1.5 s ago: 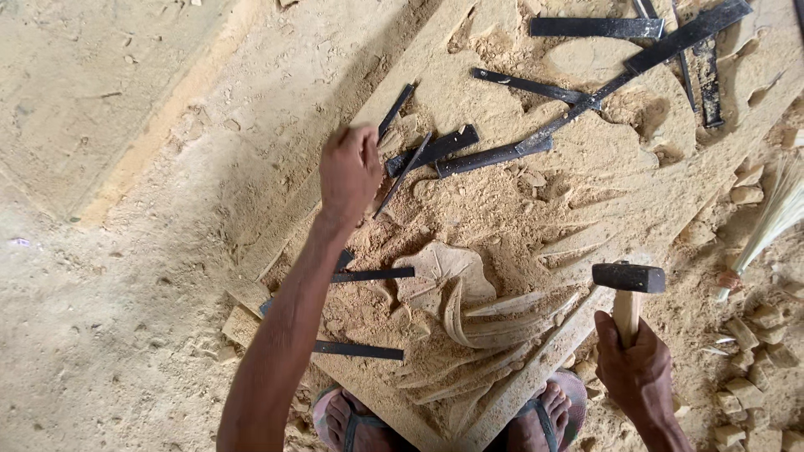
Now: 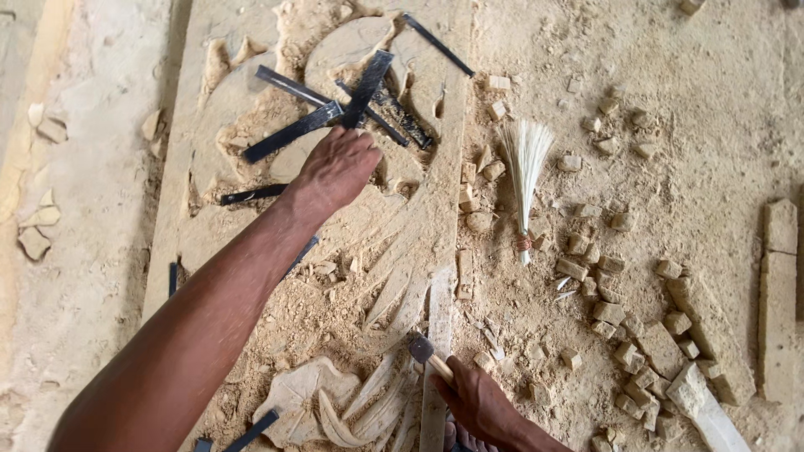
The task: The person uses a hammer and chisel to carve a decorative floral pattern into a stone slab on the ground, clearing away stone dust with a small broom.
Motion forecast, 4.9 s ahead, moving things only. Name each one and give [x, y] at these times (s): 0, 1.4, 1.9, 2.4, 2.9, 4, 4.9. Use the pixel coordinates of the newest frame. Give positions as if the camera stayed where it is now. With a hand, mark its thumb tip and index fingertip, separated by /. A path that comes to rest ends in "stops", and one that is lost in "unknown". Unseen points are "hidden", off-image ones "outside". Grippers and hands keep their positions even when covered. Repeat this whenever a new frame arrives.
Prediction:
hammer with wooden handle: [431, 358] [435, 359] [450, 342] [446, 358] [439, 341] [243, 360] [346, 344]
narrow dark metal chisel: [377, 117] [367, 102] [245, 215] [218, 419] [207, 408] hidden [248, 413]
left hand: [357, 169]/[366, 169] [418, 142]/[418, 114] [260, 224]/[287, 222] [226, 388]/[240, 396] [225, 371]/[250, 403] [294, 345]/[293, 341] [262, 380]/[276, 412]
right hand: [440, 387]/[444, 393] [436, 388]/[437, 388] [453, 380]/[463, 381] [450, 400]/[463, 403] [438, 373]/[453, 379] [260, 395]/[287, 399] [345, 353]/[350, 380]

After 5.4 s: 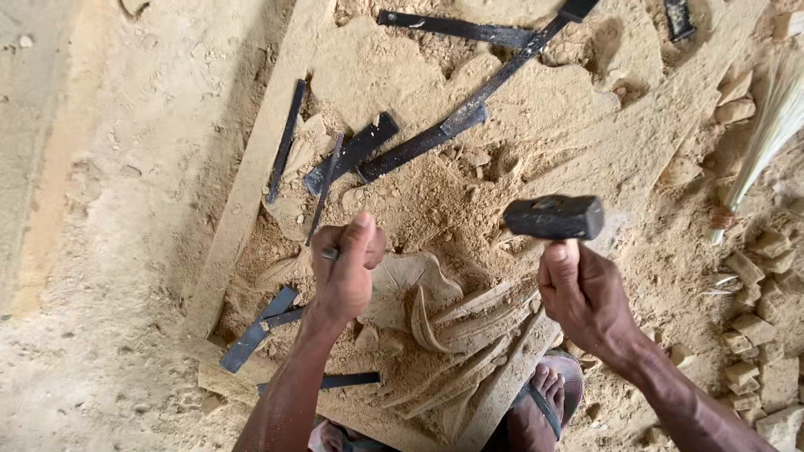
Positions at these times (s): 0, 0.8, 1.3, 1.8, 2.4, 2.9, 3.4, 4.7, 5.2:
hammer with wooden handle: [558, 231] [594, 288] [512, 270] [528, 257] [526, 252] [525, 255] [501, 199] [428, 243] [428, 250]
narrow dark metal chisel: [334, 254] [398, 291] [359, 318] [344, 257] [354, 261] [370, 265] [377, 233] hidden hidden
left hand: [358, 229]/[363, 269] [441, 321]/[423, 324] [364, 283]/[386, 316] [365, 234]/[371, 272] [387, 231]/[387, 277] [403, 230]/[400, 281] [402, 213]/[401, 259] [414, 243]/[410, 262] [421, 239]/[428, 240]
right hand: [561, 250]/[544, 294] [594, 316]/[564, 319] [521, 301]/[514, 320] [528, 284]/[532, 308] [520, 276]/[533, 302] [524, 280]/[530, 305] [508, 267]/[520, 286] [455, 291]/[458, 299] [449, 296]/[454, 295]

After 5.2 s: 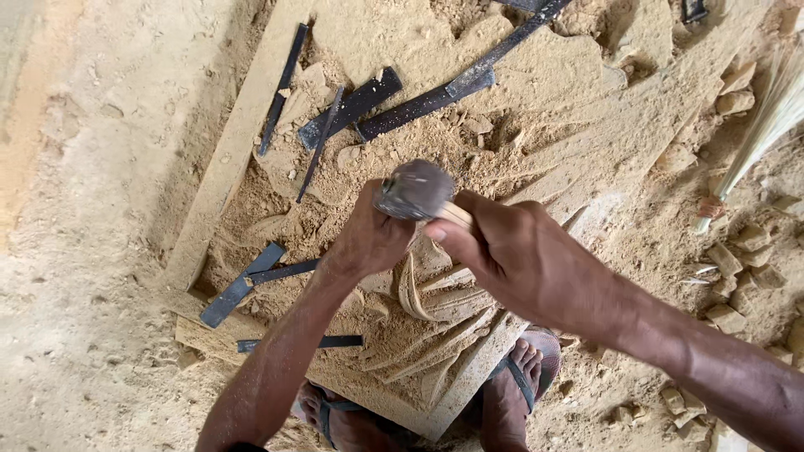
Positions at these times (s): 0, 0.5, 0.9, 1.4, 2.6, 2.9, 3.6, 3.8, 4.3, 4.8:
hammer with wooden handle: [430, 200] [508, 163] [449, 154] [506, 191] [511, 166] [462, 167] [440, 213] [473, 230] [491, 183] [444, 186]
narrow dark metal chisel: hidden [378, 193] [402, 192] [386, 197] [396, 184] [406, 194] [353, 212] [375, 209] [376, 203] hidden
left hand: [420, 200]/[426, 204] [404, 180]/[397, 222] [427, 194]/[416, 218] [417, 188]/[398, 231] [432, 177]/[408, 220] [434, 187]/[430, 217] [402, 189]/[409, 222] [411, 211]/[405, 232] [415, 188]/[393, 233] [425, 192]/[431, 210]
right hand: [449, 244]/[451, 250] [507, 216]/[503, 238] [474, 208]/[483, 239] [504, 219]/[512, 267] [515, 211]/[517, 246] [483, 214]/[495, 243] [456, 249]/[450, 249] [475, 261]/[490, 280] [503, 232]/[482, 179] [471, 227]/[475, 254]

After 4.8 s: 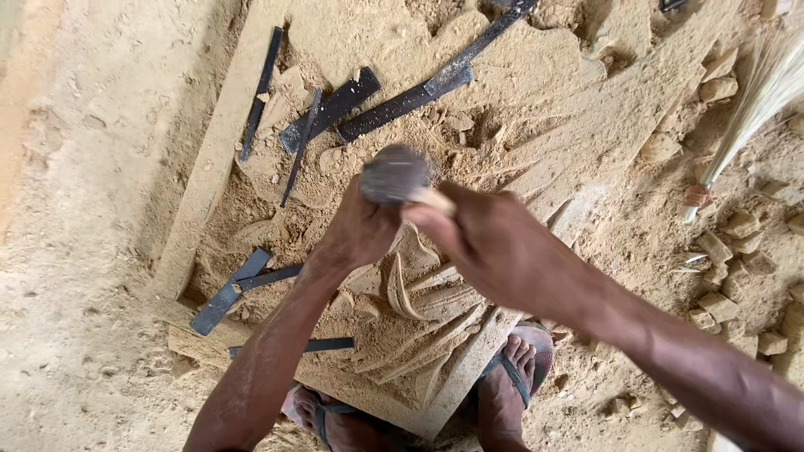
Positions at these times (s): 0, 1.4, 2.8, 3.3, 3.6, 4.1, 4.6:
hammer with wooden handle: [410, 185] [587, 363] [544, 379] [541, 375] [543, 363] [541, 368] [541, 372]
small straw broom: [739, 128] [739, 128] [803, 251] [276, 361] [325, 327] [360, 310] [384, 353]
left hand: [401, 190]/[408, 208] [376, 143]/[369, 165] outside [289, 411]/[298, 369] [342, 379]/[347, 384] [351, 357]/[343, 318] [392, 408]/[400, 411]
right hand: [436, 225]/[445, 252] [561, 396]/[568, 432] [533, 404]/[548, 409] [550, 398]/[559, 408] [555, 395]/[564, 400] [545, 398]/[549, 409] [548, 401]/[553, 428]

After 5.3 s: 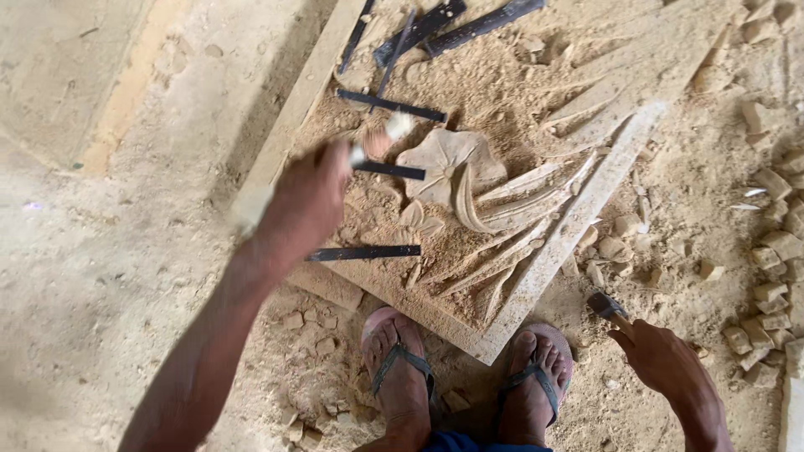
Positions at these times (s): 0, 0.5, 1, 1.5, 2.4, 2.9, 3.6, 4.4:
hammer with wooden handle: [613, 314] [618, 317] [639, 325] [630, 308] [585, 320] [578, 319] [578, 323] [511, 351]
small straw broom: [329, 169] [323, 126] stops
flat dark metal chisel: [363, 252] [358, 254] [386, 220] [459, 247] [444, 238] [450, 234] [451, 238] [444, 231]
left hand: [343, 181]/[352, 173] [416, 267]/[417, 243] [396, 236]/[396, 228] [522, 295]/[494, 297] [476, 262]/[454, 279] [476, 269]/[461, 273] [485, 271]/[482, 273] [486, 244]/[464, 265]
right hand: [612, 341]/[633, 365] [613, 338]/[638, 364] [627, 348]/[632, 375] [618, 327]/[603, 350] [569, 336]/[582, 351] [565, 342]/[588, 369] [567, 343]/[576, 321] [506, 333]/[521, 334]

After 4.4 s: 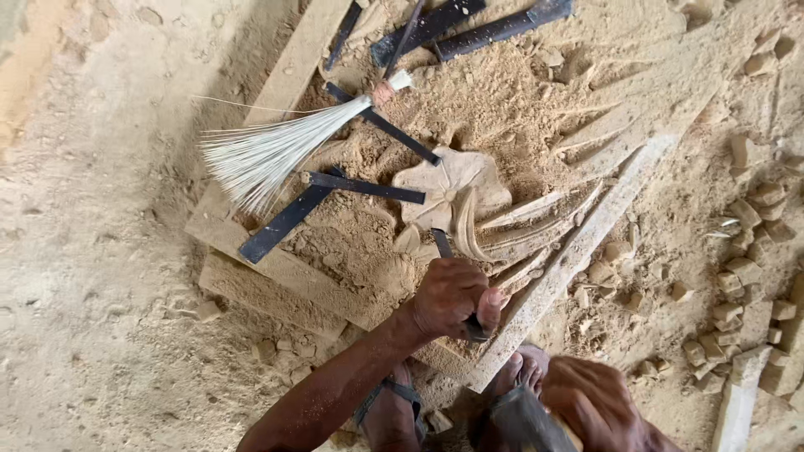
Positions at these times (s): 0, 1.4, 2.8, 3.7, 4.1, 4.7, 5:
hammer with wooden handle: [534, 424] [568, 417] [553, 400] [564, 413] [541, 396] [533, 408] [556, 417]
flat dark metal chisel: [456, 281] [467, 287] [469, 280] [481, 298] [465, 289] stops
left hand: [501, 296]/[473, 314] [511, 301]/[492, 316] [514, 288]/[493, 304] [538, 328]/[510, 331] [507, 303]/[492, 316] [504, 308]/[483, 319] [505, 303]/[493, 309]
right hand: [530, 407]/[541, 400] [556, 399]/[548, 390] [545, 385]/[547, 388] [523, 404]/[535, 383] [530, 397]/[532, 386] [524, 394]/[533, 390] [530, 389]/[539, 390]

